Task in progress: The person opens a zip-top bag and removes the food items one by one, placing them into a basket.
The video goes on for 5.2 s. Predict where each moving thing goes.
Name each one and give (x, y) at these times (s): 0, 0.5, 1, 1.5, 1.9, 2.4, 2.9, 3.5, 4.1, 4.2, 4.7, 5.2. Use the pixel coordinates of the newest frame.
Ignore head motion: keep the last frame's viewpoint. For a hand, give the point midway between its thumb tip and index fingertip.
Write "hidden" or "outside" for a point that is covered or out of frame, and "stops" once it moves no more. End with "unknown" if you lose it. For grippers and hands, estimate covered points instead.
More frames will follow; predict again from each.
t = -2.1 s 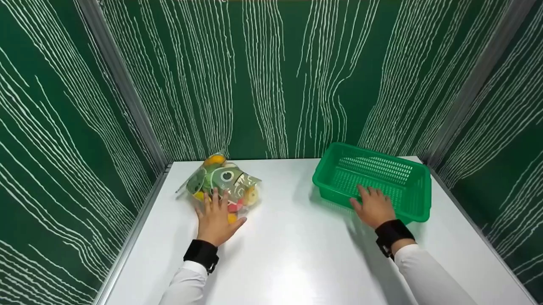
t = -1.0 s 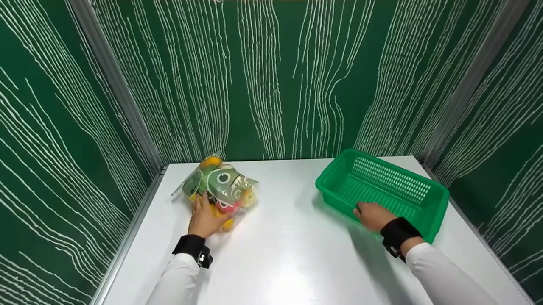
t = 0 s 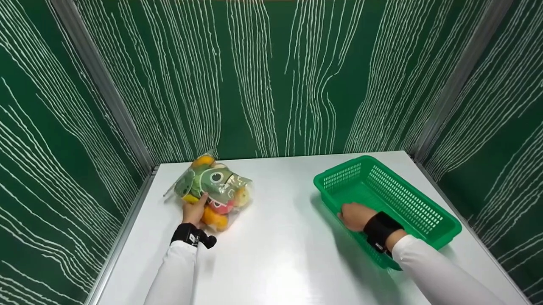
clear zip-top bag with green dinosaur print: (213, 189) (215, 191) (216, 189) (217, 189) (217, 190) (217, 190) (221, 187) (245, 178) (273, 180) (276, 184) (289, 197) (286, 206)
small orange pumpkin: (203, 162) (191, 171) (185, 183) (185, 183) (186, 183) (186, 183) (191, 173) (224, 150) (271, 155) (280, 160) (302, 181) hidden
red bell pepper: hidden hidden hidden hidden hidden hidden hidden hidden hidden hidden (282, 177) (290, 186)
smooth red apple: hidden hidden hidden hidden hidden hidden hidden hidden hidden hidden (266, 184) (269, 194)
left hand: (210, 196) (234, 203) (233, 196) (197, 199) (207, 204) (206, 200) (208, 189) (232, 174) (262, 177) (267, 181) (285, 194) (286, 207)
right hand: (352, 216) (352, 216) (352, 212) (345, 201) (338, 205) (336, 210) (330, 213) (327, 209) (321, 190) (320, 187) (315, 188) (303, 202)

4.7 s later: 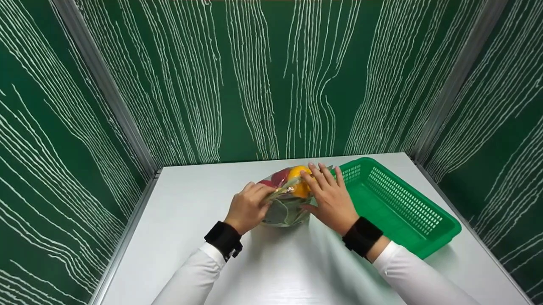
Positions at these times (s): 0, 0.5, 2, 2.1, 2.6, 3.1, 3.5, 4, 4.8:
small orange pumpkin: (300, 181) hidden hidden (311, 185) (317, 196) (321, 199) (318, 196) (315, 193) (310, 189)
red bell pepper: (281, 178) (289, 187) (288, 183) (289, 183) (294, 183) (298, 186) (294, 183) (290, 183) (288, 179)
smooth red apple: (266, 185) (268, 195) (267, 193) stops
left hand: (284, 195) (285, 207) (266, 203) (268, 202) (271, 200) (275, 204) (266, 198) (256, 197) (255, 194)
right hand: (314, 189) (302, 202) (301, 200) (299, 202) (284, 203) (276, 201) (285, 195) (305, 193) (339, 184)

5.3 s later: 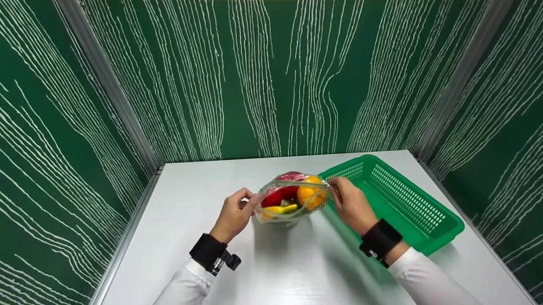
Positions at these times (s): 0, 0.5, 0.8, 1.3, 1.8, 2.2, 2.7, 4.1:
clear zip-top bag with green dinosaur print: (288, 199) (285, 214) (285, 216) (278, 216) stops
small orange pumpkin: (312, 192) (308, 203) (308, 207) (297, 210) (298, 210) (304, 210) (304, 206) (305, 215)
red bell pepper: (290, 183) (282, 197) (280, 200) (272, 206) (273, 204) (281, 201) (286, 209) (286, 209)
smooth red apple: (271, 198) (275, 225) (276, 229) (275, 239) (278, 235) (281, 231) (286, 238) (286, 238)
left hand: (269, 198) (284, 221) (287, 216) (293, 224) (298, 215) (298, 202) (299, 204) (294, 201)
right hand: (339, 184) (332, 194) (328, 196) (317, 198) (316, 200) (322, 201) (311, 208) (309, 218)

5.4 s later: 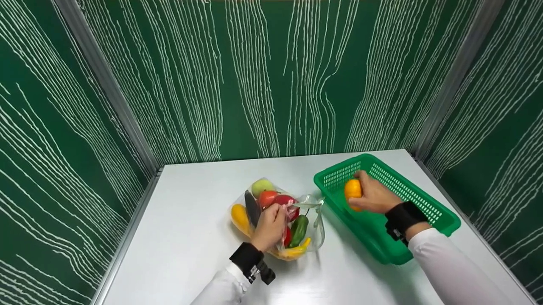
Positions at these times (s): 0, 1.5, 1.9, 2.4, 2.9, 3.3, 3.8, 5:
small orange pumpkin: (356, 193) (372, 227) stops
red bell pepper: (286, 206) (286, 206) (286, 206) (286, 206) (286, 206) (286, 206) (284, 208) (299, 213)
right hand: (363, 187) (355, 202) (351, 213) (342, 203) (311, 221) (305, 216) (304, 211) (309, 209)

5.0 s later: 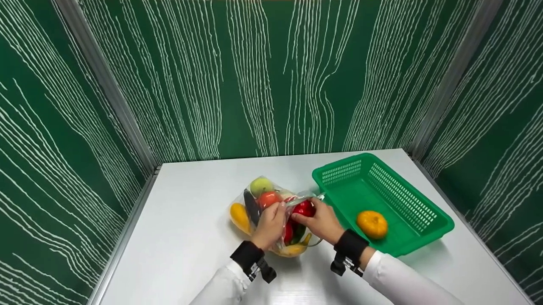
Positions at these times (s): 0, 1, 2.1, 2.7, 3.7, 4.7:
red bell pepper: (303, 210) (329, 192) (352, 196) (348, 202) (348, 204) (351, 208)
right hand: (309, 207) (342, 186) (363, 192) (360, 200) (359, 200) (310, 218)

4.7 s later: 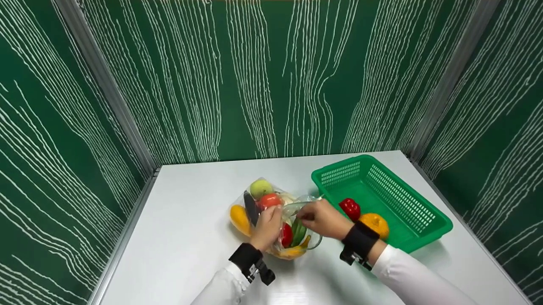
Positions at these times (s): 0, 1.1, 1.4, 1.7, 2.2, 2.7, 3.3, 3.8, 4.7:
smooth red apple: (285, 235) (287, 232) (292, 228) (298, 222) (321, 198) (355, 187) (368, 194) (367, 200) (365, 211)
right hand: (309, 220) (293, 233) (298, 228) (306, 220) (328, 195) (362, 184) (375, 194) (374, 198) (367, 189)

